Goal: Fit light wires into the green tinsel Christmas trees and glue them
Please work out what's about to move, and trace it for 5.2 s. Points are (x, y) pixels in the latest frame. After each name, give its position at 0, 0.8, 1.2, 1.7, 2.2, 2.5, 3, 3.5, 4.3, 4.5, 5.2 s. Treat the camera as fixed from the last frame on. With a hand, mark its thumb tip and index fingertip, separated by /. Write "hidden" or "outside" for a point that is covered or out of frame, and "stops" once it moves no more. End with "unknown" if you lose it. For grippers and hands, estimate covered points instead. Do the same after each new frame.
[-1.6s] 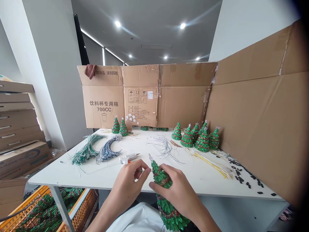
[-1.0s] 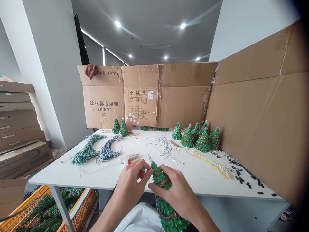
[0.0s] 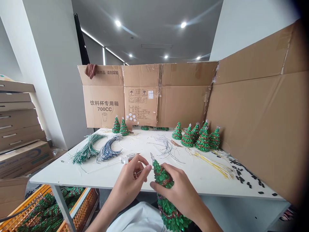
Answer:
left hand: (150, 164)/(148, 168) (152, 168)/(149, 176) (153, 170)/(150, 177) (153, 171)/(151, 177) (153, 171)/(151, 176) (151, 169)/(149, 177) (151, 168)/(150, 174) stops

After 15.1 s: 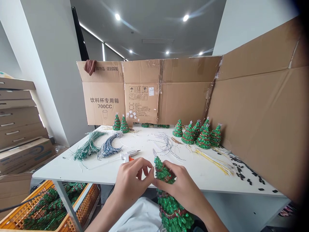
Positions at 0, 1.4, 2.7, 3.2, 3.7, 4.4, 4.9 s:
left hand: (150, 168)/(151, 170) (148, 168)/(154, 170) (152, 164)/(154, 160) (154, 162)/(156, 165) (150, 163)/(154, 166) (148, 165)/(155, 167) (149, 164)/(157, 166)

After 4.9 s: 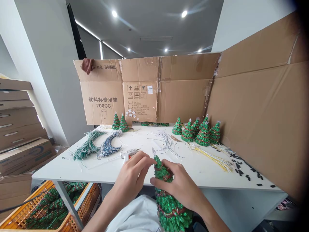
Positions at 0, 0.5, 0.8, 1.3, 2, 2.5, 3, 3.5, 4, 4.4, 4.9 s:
left hand: (148, 162)/(156, 164) (152, 164)/(154, 165) (152, 164)/(154, 166) (152, 165)/(154, 167) (151, 165)/(154, 167) (150, 166)/(152, 169) (152, 167)/(158, 167) (151, 171)/(159, 171) (152, 170)/(159, 168) (153, 166)/(159, 167) (155, 167)/(157, 165)

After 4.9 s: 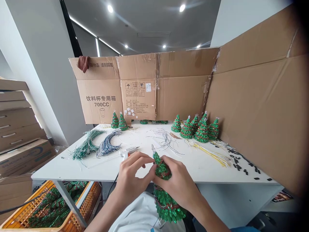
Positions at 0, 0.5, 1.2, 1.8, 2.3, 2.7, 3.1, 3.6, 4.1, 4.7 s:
left hand: (153, 164)/(156, 163) (153, 165)/(156, 163) (152, 165)/(156, 164) (150, 164)/(156, 165) (150, 163)/(154, 164) (150, 163)/(154, 165) (150, 162)/(154, 164) (150, 164)/(153, 165) (149, 164)/(152, 166) (149, 163)/(149, 167)

